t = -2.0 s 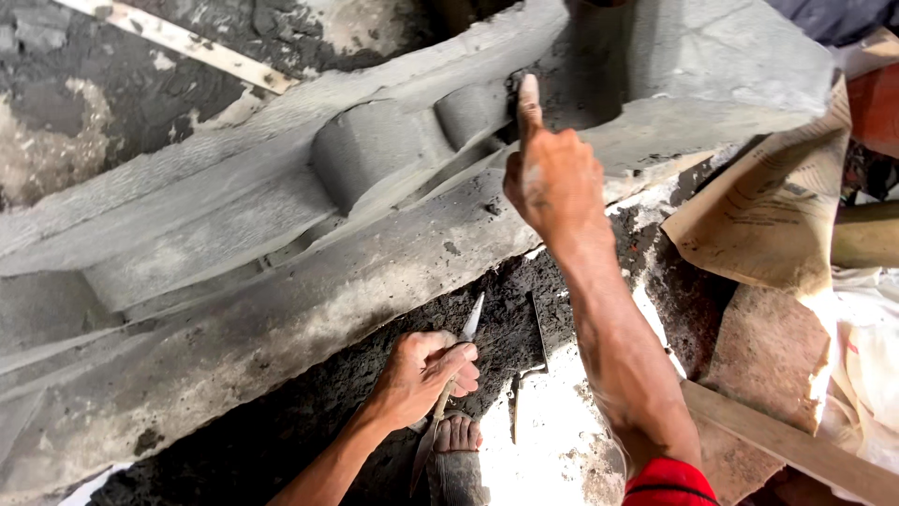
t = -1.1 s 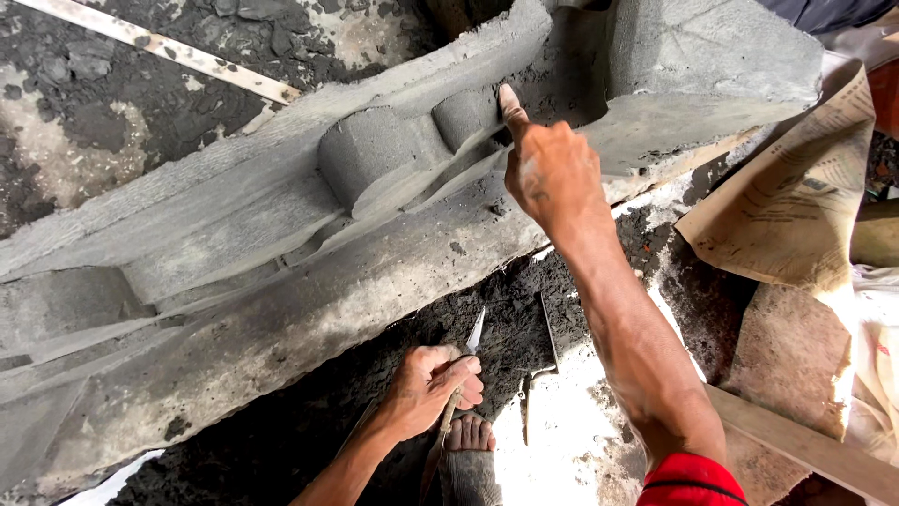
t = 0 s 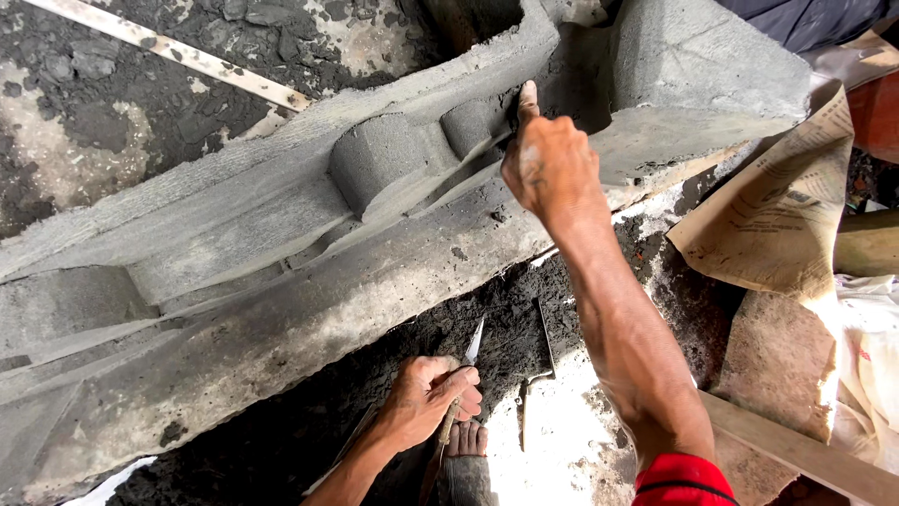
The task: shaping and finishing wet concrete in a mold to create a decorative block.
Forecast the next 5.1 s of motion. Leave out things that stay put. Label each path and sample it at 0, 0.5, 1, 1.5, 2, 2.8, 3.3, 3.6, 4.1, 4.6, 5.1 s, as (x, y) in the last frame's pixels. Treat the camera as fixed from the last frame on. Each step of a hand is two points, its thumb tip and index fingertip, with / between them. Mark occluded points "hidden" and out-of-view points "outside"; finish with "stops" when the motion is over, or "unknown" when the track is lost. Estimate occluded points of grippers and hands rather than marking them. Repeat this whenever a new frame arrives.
double-ended metal sculpting knife: (455, 402) (455, 409) (457, 410) (456, 414) (453, 415) (549, 324) (623, 212) (613, 202) (610, 176) (605, 169) (595, 172)
left hand: (476, 374)/(476, 393) (477, 385)/(481, 394) (477, 383)/(481, 395) (477, 385)/(481, 397) (474, 386)/(477, 404) (548, 295)/(557, 289) (609, 204)/(624, 189) (606, 183)/(623, 171) (602, 178)/(618, 171) (593, 163)/(607, 154) (592, 158)/(606, 153)
right hand: (525, 143)/(527, 180) (536, 143)/(543, 173) (553, 150)/(532, 119) (515, 151)/(543, 145) (543, 147)/(563, 197) (544, 350)/(557, 304) (622, 196)/(631, 178) (608, 187)/(614, 161) (601, 171)/(605, 158) (614, 165)/(611, 183) (610, 170)/(601, 190)

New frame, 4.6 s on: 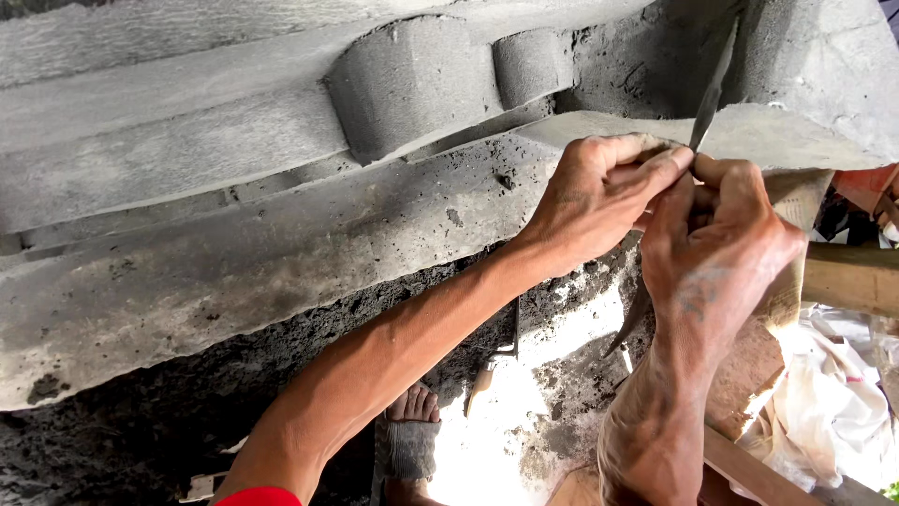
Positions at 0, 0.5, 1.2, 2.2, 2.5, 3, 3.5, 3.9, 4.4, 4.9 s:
double-ended metal sculpting knife: (683, 176) (669, 176) (662, 181) (678, 176) (658, 174) (609, 353) (591, 362) (607, 356) (570, 336) (653, 180)
left hand: (683, 169)/(688, 156) (680, 161)/(686, 155) (663, 175)/(660, 158) (684, 160)/(690, 163) (674, 157)/(674, 170) (665, 174)/(679, 38) (663, 157)/(694, 17) (672, 146)/(666, 45) (620, 252)/(624, 266) (644, 167)/(638, 169)
right hand: (692, 173)/(682, 193) (685, 177)/(668, 199) (675, 165)/(659, 184) (688, 147)/(675, 188) (673, 160)/(654, 193) (618, 328)/(622, 326) (591, 343)/(595, 340) (603, 351)/(612, 334) (572, 356)/(585, 309) (669, 195)/(653, 180)

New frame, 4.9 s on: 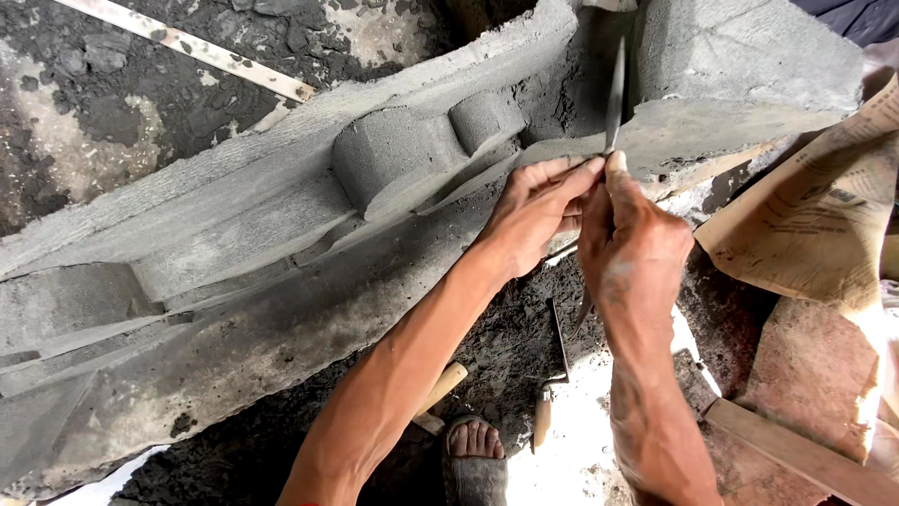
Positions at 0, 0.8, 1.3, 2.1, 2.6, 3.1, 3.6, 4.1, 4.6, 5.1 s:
double-ended metal sculpting knife: (605, 176) (591, 174) (595, 244) (592, 197) (619, 233) (624, 211) (579, 203) (601, 254) (576, 199) (565, 261)
left hand: (597, 167)/(602, 170) (599, 161)/(594, 169) (575, 153)/(588, 170) (589, 186)/(597, 190) (591, 189)/(617, 196) (615, 207)/(625, 202) (575, 186)/(580, 188) (571, 194)/(582, 203) (572, 190)/(578, 189) (567, 174)/(568, 181)
right hand: (611, 184)/(600, 175) (592, 184)/(591, 158) (586, 252)/(579, 241) (595, 205)/(599, 178) (605, 267)/(622, 229) (625, 221)/(630, 196) (579, 208)/(587, 184) (598, 266)/(585, 242) (577, 203)/(588, 173) (569, 270)/(560, 254)

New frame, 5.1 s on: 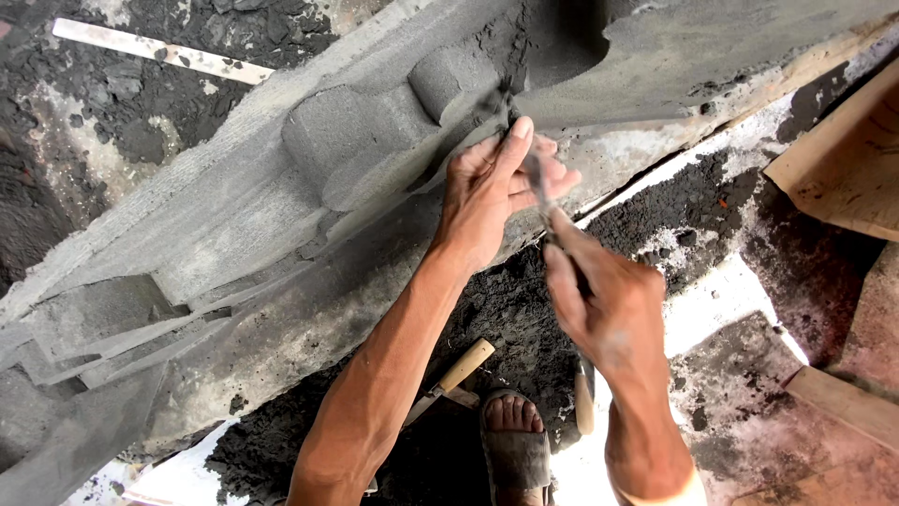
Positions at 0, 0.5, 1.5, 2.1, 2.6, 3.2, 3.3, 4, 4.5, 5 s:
double-ended metal sculpting knife: (551, 228) (543, 157) (544, 225) (504, 180) (511, 194) (529, 168) (522, 167) (522, 197) (509, 177) (545, 224)
left hand: (540, 126)/(555, 133) (544, 140)/(550, 148) (528, 145)/(541, 145) (508, 142)/(519, 134) (517, 143)/(524, 132) (526, 143)/(533, 143) (521, 142)/(529, 142) (513, 165)/(529, 166) (512, 137)/(515, 139) (527, 154)/(543, 166)
right hand: (554, 238)/(547, 220) (547, 166)/(544, 130) (548, 234)/(544, 209) (502, 181)/(498, 145) (517, 206)/(508, 179) (531, 173)/(533, 133) (522, 169)/(526, 130) (522, 201)/(514, 165) (512, 175)/(507, 134) (546, 229)/(549, 190)

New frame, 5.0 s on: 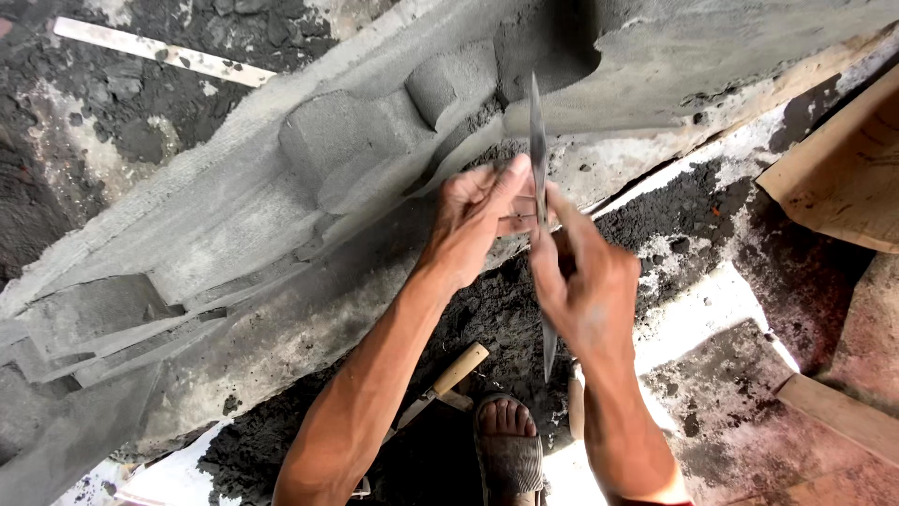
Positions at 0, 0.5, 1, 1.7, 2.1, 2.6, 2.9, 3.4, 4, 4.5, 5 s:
double-ended metal sculpting knife: (542, 228) (522, 177) (695, 311) outside outside outside outside outside outside (490, 329) (407, 331)
left hand: (525, 158)/(540, 170) (517, 149)/(527, 153) (538, 253)/(549, 254) (450, 245)/(419, 277) (451, 245)/(417, 276) (452, 244)/(418, 274) (450, 243)/(418, 273) (447, 242)/(417, 273) (446, 242)/(413, 273) (450, 267)/(458, 270) (427, 299)/(424, 307)
right hand: (543, 232)/(547, 194) (527, 191)/(523, 155) (695, 343)/(661, 295) outside outside outside outside outside outside (478, 281)/(502, 278) (516, 174)/(515, 80)

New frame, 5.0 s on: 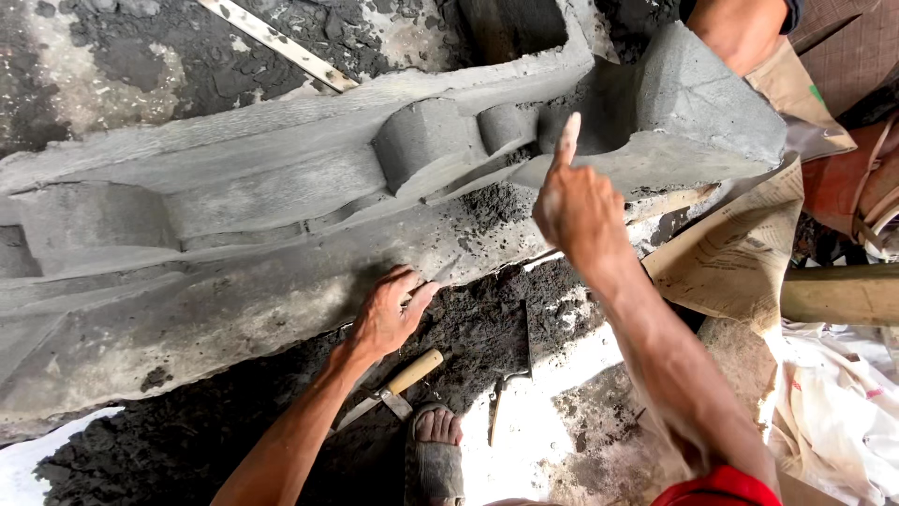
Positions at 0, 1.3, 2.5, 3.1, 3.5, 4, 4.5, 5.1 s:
double-ended metal sculpting knife: (400, 318) (387, 317) (395, 314) (390, 322) (378, 383) (372, 398) (530, 357) (575, 225)
left hand: (429, 291)/(419, 299) (421, 289)/(413, 300) (425, 287)/(414, 301) (397, 302)/(380, 324) (382, 343)/(381, 354) (350, 384)/(372, 388) (431, 297)/(444, 313) (580, 208)/(575, 212)
right hand: (565, 196)/(574, 135) (571, 170)/(583, 112) (572, 173)/(564, 137) (438, 323)/(400, 309) (406, 386)/(354, 408) (387, 420)/(394, 394) (514, 375)/(519, 333) (586, 221)/(589, 194)

